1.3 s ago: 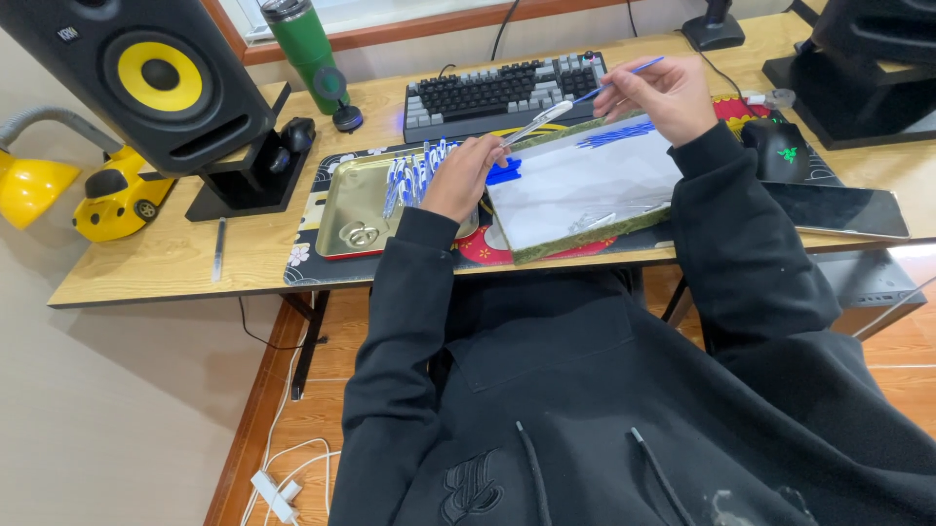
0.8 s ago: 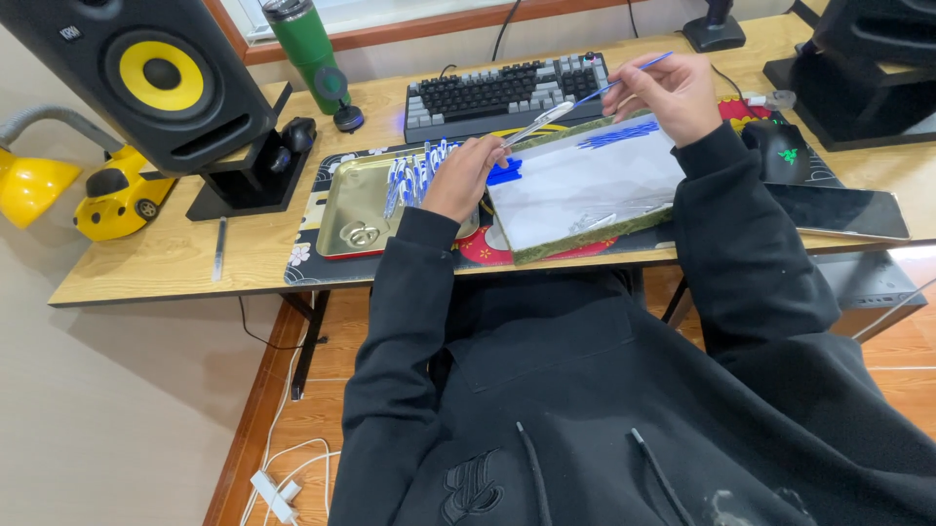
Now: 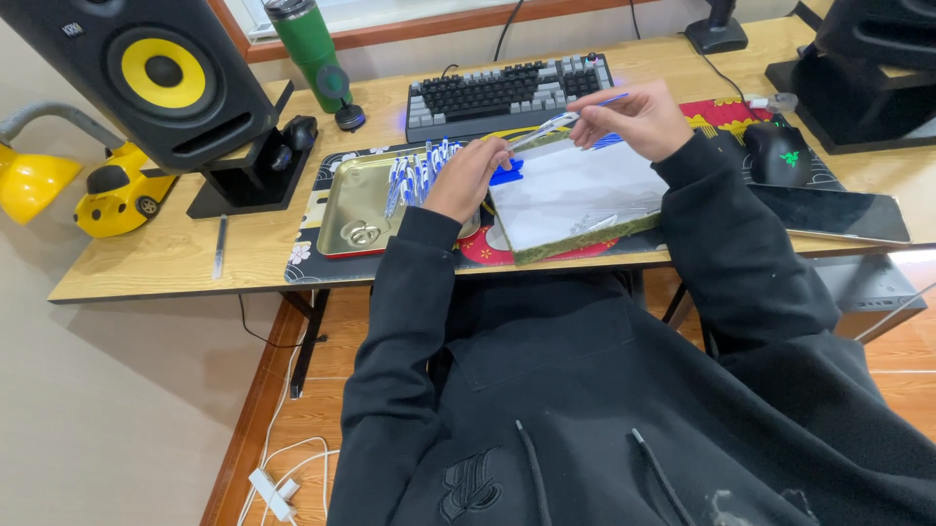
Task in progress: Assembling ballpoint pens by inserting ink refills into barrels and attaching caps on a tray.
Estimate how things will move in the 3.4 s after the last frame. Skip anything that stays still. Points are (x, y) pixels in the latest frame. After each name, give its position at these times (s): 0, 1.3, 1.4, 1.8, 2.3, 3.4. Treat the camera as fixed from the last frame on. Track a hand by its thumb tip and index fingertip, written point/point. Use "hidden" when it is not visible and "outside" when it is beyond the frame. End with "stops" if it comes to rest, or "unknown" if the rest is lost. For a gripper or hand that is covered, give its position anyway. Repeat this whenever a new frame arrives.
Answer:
clear pen barrel with white grip: (538, 133) (530, 119) (529, 120) (523, 116) (523, 113) (528, 136)
blue pen cap: hidden (510, 187) (515, 186) (539, 145) (583, 68) (559, 120)
right hand: (582, 112)/(567, 111) (524, 192)/(527, 183) (528, 193)/(531, 183) (533, 145)/(527, 141) (605, 64)/(591, 66) (566, 114)/(549, 118)

